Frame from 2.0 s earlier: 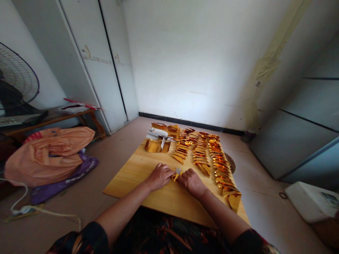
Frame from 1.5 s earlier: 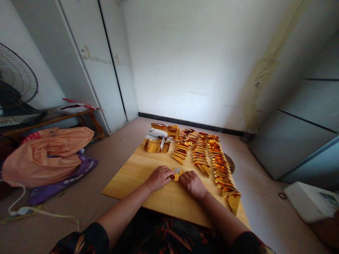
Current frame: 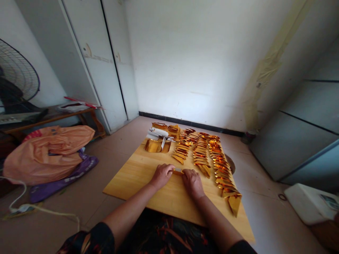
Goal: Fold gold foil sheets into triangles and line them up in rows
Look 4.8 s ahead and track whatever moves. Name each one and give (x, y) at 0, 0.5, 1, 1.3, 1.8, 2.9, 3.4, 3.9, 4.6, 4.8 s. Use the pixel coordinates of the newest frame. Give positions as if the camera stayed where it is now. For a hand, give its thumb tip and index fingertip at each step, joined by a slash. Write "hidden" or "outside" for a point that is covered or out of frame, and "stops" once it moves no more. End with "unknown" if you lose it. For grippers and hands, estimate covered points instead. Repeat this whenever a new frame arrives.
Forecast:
right hand: (185, 174)/(182, 174) (184, 173)/(183, 175) (185, 172)/(184, 173) (185, 172)/(184, 173) (183, 171)/(183, 172) (184, 173)/(183, 175) (185, 170)/(184, 172) (176, 174)/(184, 171) (190, 174)/(187, 173) (193, 172)/(189, 171)

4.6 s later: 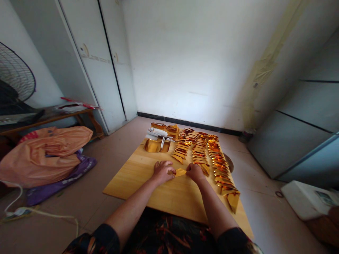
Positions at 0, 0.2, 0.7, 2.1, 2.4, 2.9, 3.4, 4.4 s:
left hand: (173, 176)/(175, 174) (173, 176)/(175, 174) (171, 175)/(174, 175) (176, 175)/(175, 175) (179, 174)/(181, 174) (176, 176)/(180, 175) (178, 176)/(181, 175) (176, 177)/(179, 168)
right hand: (190, 173)/(187, 172) (192, 171)/(188, 170) (179, 171)/(175, 170) (184, 172)/(182, 173) (185, 171)/(182, 174) (186, 171)/(184, 175) (191, 178)/(189, 182) (186, 175)/(184, 176)

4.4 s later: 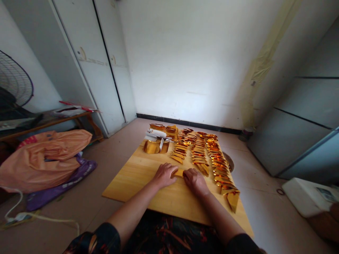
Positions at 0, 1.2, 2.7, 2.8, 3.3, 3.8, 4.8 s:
left hand: (175, 178)/(179, 169) (175, 173)/(177, 165) (176, 173)/(178, 165) (176, 173)/(177, 164) (175, 173)/(175, 161) (174, 174)/(175, 160) (176, 172)/(177, 163)

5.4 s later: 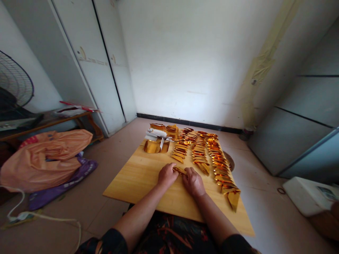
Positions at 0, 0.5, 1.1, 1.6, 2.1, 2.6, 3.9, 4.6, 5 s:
gold foil sheet: (180, 170) (180, 171) (180, 170) (181, 169) (211, 142) (212, 137) (211, 136) (211, 136) hidden
left hand: (175, 172)/(176, 165) (173, 171)/(175, 166) (173, 171)/(175, 169) (171, 172)/(174, 166) (169, 173)/(173, 167) (169, 176)/(174, 173) (170, 178)/(174, 178) (171, 175)/(175, 176) (159, 154)/(159, 153)
right hand: (186, 175)/(184, 174) (189, 176)/(187, 176) (190, 173)/(188, 177) (190, 173)/(189, 177) (213, 147)/(212, 150) (214, 140)/(213, 142) (213, 137)/(213, 139) (207, 144)/(206, 147) (179, 182)/(177, 185)

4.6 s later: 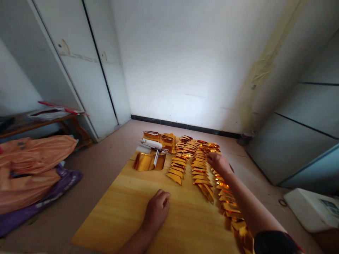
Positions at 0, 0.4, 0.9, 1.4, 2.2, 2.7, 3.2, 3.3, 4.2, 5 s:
gold foil sheet: (144, 162) (144, 162) (145, 158) (147, 158) (155, 172) (176, 197) (182, 210) (182, 210) (183, 205) (179, 196)
left hand: (166, 200)/(171, 199) (153, 172)/(153, 168) (152, 164)/(154, 165) (153, 159)/(152, 165) (158, 176)/(155, 173) (175, 216)/(178, 208) (167, 219)/(176, 197) (164, 224)/(180, 207) (172, 212)/(176, 214) (173, 201)/(178, 190)
right hand: (209, 158)/(208, 161) (176, 209)/(174, 213) (174, 208)/(173, 212) (175, 207)/(173, 211) (171, 208)/(169, 211) (184, 194)/(183, 184) (186, 199)/(188, 178) (186, 198)/(186, 178) (197, 221)/(191, 203) (189, 191)/(188, 192)

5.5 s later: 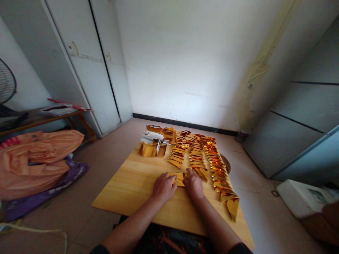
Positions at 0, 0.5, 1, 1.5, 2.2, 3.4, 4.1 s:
left hand: (174, 182)/(176, 178) (174, 181)/(176, 178) (175, 183)/(176, 177) (175, 183)/(176, 177) (172, 185)/(177, 177) (176, 180)/(176, 178) (173, 172)/(171, 175)
right hand: (187, 176)/(186, 172) (188, 178)/(185, 176) (187, 177)/(185, 176) (180, 184)/(181, 186) (189, 186)/(185, 187) (186, 184)/(184, 186) (188, 175)/(186, 177)

